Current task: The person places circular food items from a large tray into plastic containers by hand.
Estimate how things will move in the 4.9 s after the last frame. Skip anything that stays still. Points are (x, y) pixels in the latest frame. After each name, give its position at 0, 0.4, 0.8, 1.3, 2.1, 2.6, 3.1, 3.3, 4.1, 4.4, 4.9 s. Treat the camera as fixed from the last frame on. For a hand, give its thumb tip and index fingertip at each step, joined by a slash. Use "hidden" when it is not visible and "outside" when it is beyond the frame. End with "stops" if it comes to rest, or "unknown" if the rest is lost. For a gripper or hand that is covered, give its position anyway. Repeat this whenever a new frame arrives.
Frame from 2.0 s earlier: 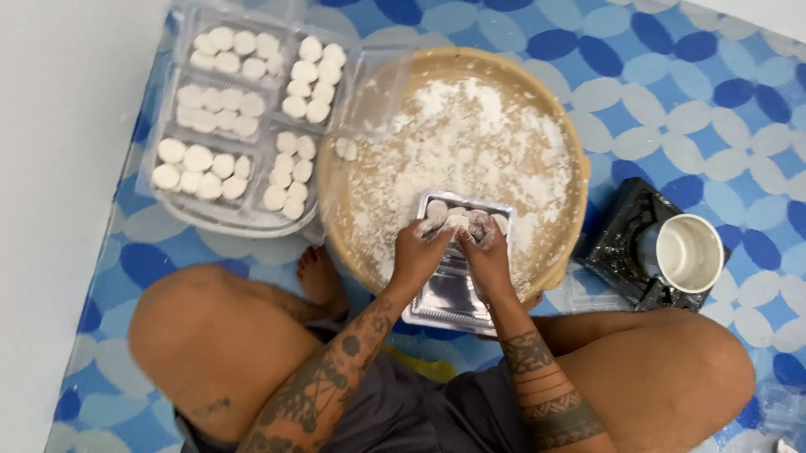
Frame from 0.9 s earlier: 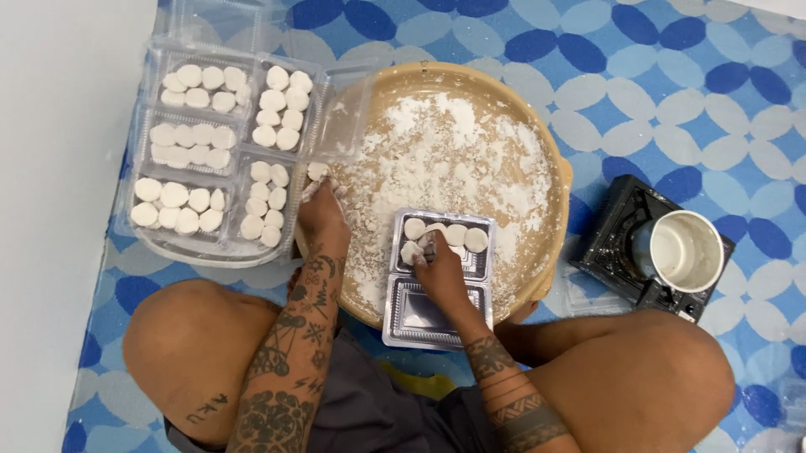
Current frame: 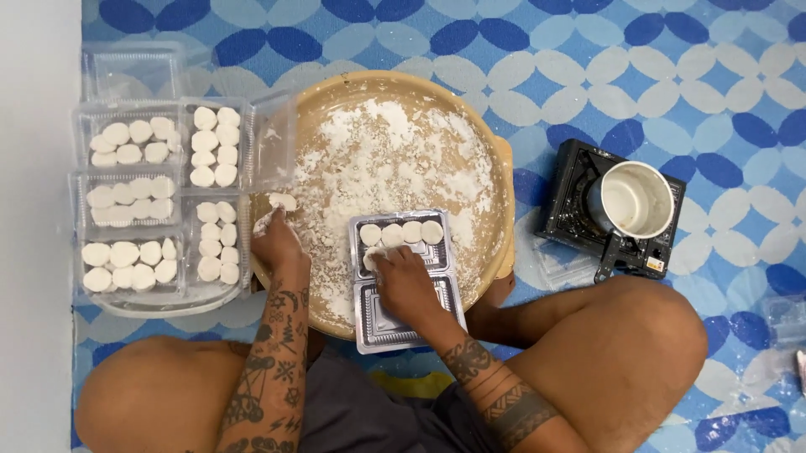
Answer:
open clear plastic clamshell container: (405, 279) (405, 279) (405, 279) (405, 279) (398, 279) (479, 274) (480, 266) stops
white dough disc: (373, 259) (374, 261) (374, 261) (374, 261) (367, 258) (423, 255) stops
white dough disc: (282, 201) (386, 235) (391, 252) (398, 257) (391, 256) (441, 271) stops
left hand: (288, 211)/(268, 224) (379, 247)/(372, 246) (387, 259)/(387, 256) (330, 251)/(314, 223) (355, 266)/(343, 250) (368, 283)/(350, 244) (359, 274)/(337, 213) (359, 267)/(340, 218) (354, 265)/(355, 220) (354, 237)/(370, 210) (350, 260)/(355, 250)
right hand: (383, 283)/(374, 265) (394, 253)/(389, 244) (398, 252)/(393, 248) (398, 258)/(405, 248) (433, 245)/(449, 234) (487, 230)/(499, 206) (375, 239)/(384, 198) (381, 238)/(377, 209) (376, 241)/(377, 229) (383, 252)/(376, 234) (406, 177)/(402, 174)

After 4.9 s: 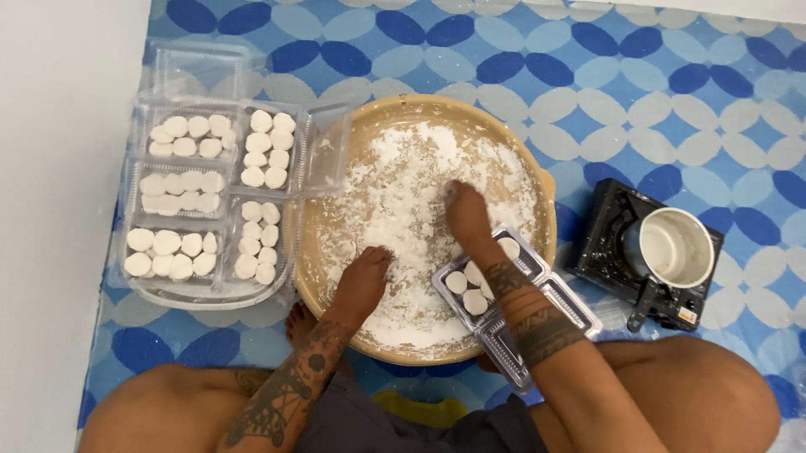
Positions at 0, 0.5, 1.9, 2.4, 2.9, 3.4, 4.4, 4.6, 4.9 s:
left hand: (383, 276)/(388, 266) (361, 276)/(370, 269) (357, 271)/(352, 253) (404, 243)/(412, 234) (406, 187)/(411, 173) (439, 207)/(441, 199) (379, 241)/(380, 240) (378, 240)/(379, 238) (413, 246)/(415, 236)
right hand: (447, 200)/(443, 196) (419, 244)/(415, 232) (380, 291)/(370, 284) (467, 200)/(474, 193) (456, 227)/(450, 215) (459, 213)/(456, 207) (414, 249)/(412, 242) (418, 235)/(416, 227) (437, 229)/(429, 233)

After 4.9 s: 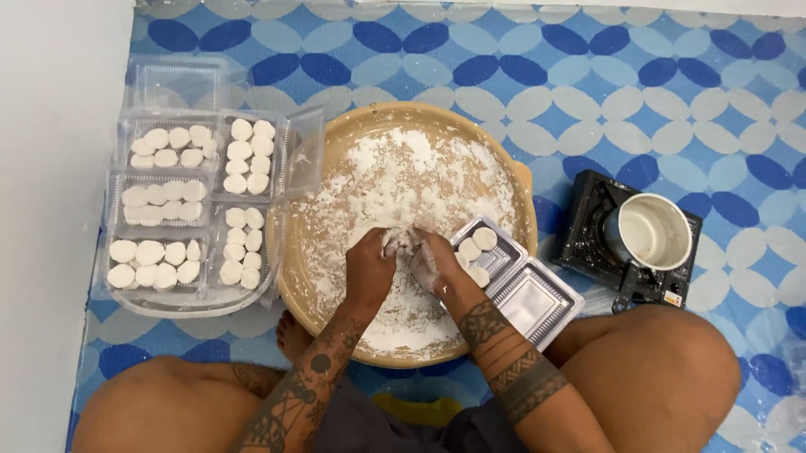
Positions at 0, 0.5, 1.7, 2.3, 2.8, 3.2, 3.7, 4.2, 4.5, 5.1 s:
lump of crumbly white dough: (399, 242) (355, 241) hidden (414, 291) (326, 262) (338, 251) (355, 244) (361, 241) (346, 235) (375, 250)
left hand: (395, 247)/(397, 237) (371, 246)/(358, 237) (382, 317)/(382, 318) (417, 307)/(419, 287) (347, 264)/(339, 254) (358, 260)/(349, 250) (365, 249)/(357, 242) (369, 248)/(364, 238) (356, 243)/(350, 233) (384, 261)/(375, 240)
right hand: (420, 230)/(413, 234) (454, 220)/(443, 234) (453, 263)/(460, 255) (436, 270)/(428, 277) (437, 248)/(434, 256) (466, 232)/(463, 253) (452, 214)/(452, 210) (447, 199)/(442, 209) (471, 197)/(469, 217) (431, 240)/(433, 240)

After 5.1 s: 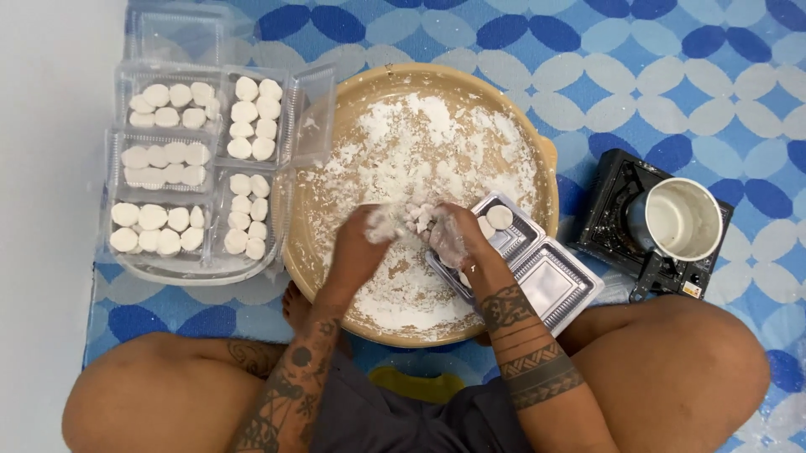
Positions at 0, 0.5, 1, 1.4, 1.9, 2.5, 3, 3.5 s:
lump of crumbly white dough: (385, 223) (417, 246) (426, 258) (440, 258) (436, 258) (423, 251) (421, 239) (415, 247)
left hand: (394, 235)/(385, 212) (410, 255)/(417, 250) (419, 261)/(413, 268) (438, 276)/(435, 263) (427, 261)/(432, 259) (421, 256)/(425, 251) (411, 255)/(422, 249) (416, 259)/(420, 247)
right hand: (444, 214)/(446, 215) (421, 244)/(418, 241) (434, 267)/(426, 262) (453, 261)/(443, 254) (447, 264)/(439, 260) (431, 255)/(429, 256) (431, 254)/(430, 248) (430, 260)/(433, 232)

